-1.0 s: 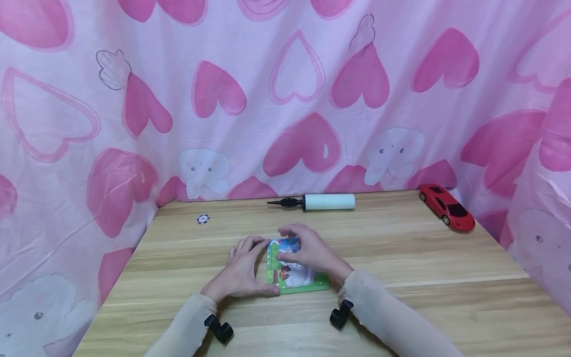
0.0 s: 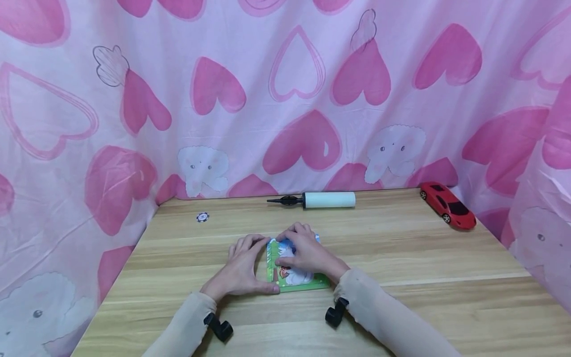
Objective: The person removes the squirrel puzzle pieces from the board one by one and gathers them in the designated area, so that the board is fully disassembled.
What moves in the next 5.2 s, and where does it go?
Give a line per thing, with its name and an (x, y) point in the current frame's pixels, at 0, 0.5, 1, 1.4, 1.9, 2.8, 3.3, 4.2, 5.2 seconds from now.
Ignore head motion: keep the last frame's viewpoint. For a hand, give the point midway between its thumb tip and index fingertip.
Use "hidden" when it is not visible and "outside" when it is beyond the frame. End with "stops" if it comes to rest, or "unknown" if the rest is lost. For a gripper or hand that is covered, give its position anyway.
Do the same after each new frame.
puzzle piece with treetop and blue sky: (277, 246) (277, 244) (280, 242) (286, 238) (303, 217) (380, 200) (397, 214) (401, 240) (402, 242)
right hand: (275, 253) (277, 250) (280, 245) (286, 237) (304, 215) (383, 200) (402, 215) (405, 239) (406, 239)

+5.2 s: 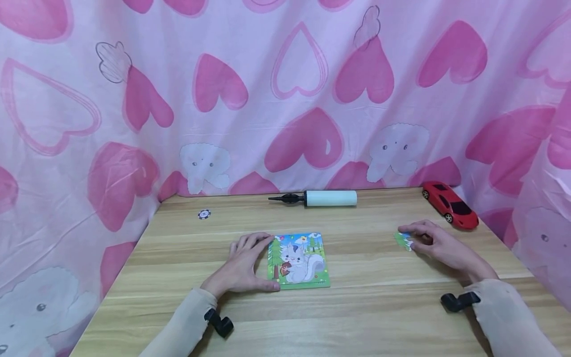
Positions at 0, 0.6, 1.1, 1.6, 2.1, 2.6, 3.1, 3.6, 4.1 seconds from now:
right hand: (408, 239) (413, 221) (379, 203) (333, 206) (301, 220) (286, 243) (282, 253) (279, 258) (278, 260)

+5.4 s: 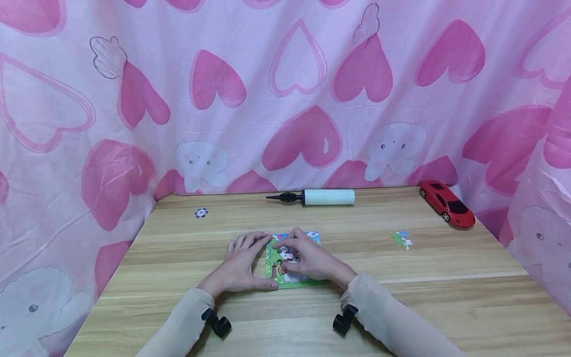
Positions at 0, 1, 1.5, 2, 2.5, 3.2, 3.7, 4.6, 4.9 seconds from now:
puzzle piece with tree and squirrel face: (280, 255) (310, 215) (326, 204) (356, 201) (387, 207) (410, 251) (415, 261) stops
right hand: (276, 258) (305, 217) (324, 206) (355, 201) (386, 209) (411, 252) (414, 263) stops

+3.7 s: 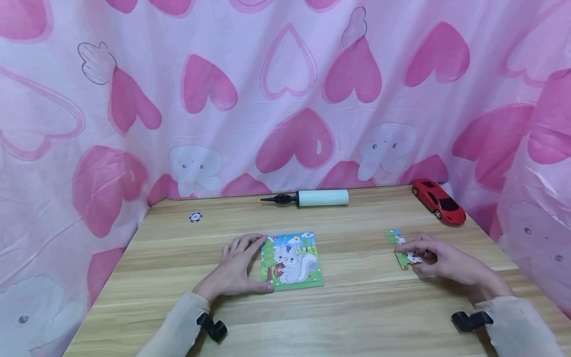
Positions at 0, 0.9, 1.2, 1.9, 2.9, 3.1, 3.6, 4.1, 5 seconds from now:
right hand: (408, 261) (408, 262) (409, 260) (387, 224) (300, 234) (292, 238) (281, 252) (277, 265) (276, 276)

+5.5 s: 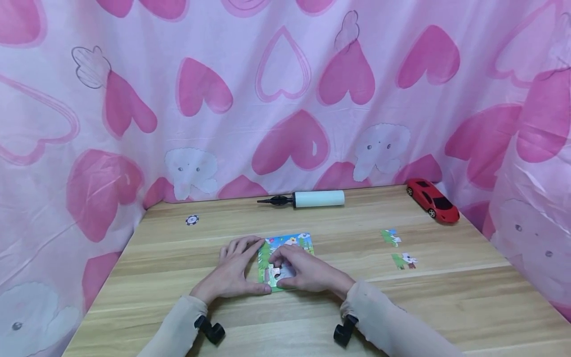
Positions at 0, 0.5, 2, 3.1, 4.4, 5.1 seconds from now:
puzzle piece with trunk, acorn and grass: (271, 277) (271, 275) (305, 225) (358, 216) (412, 268) (419, 290)
right hand: (273, 275) (271, 276) (304, 225) (358, 216) (416, 268) (421, 288)

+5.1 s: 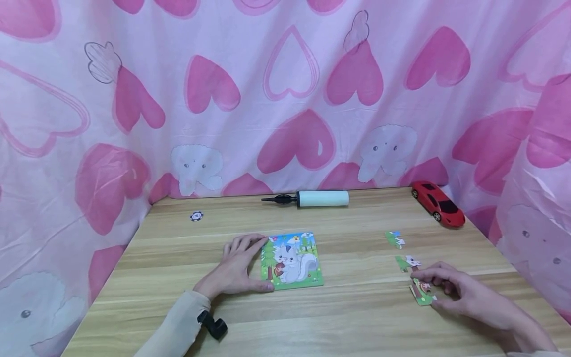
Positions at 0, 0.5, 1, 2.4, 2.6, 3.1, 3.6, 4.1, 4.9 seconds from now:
right hand: (425, 291) (425, 291) (425, 290) (351, 206) (334, 205) (303, 208) (290, 219) (284, 231) (281, 248)

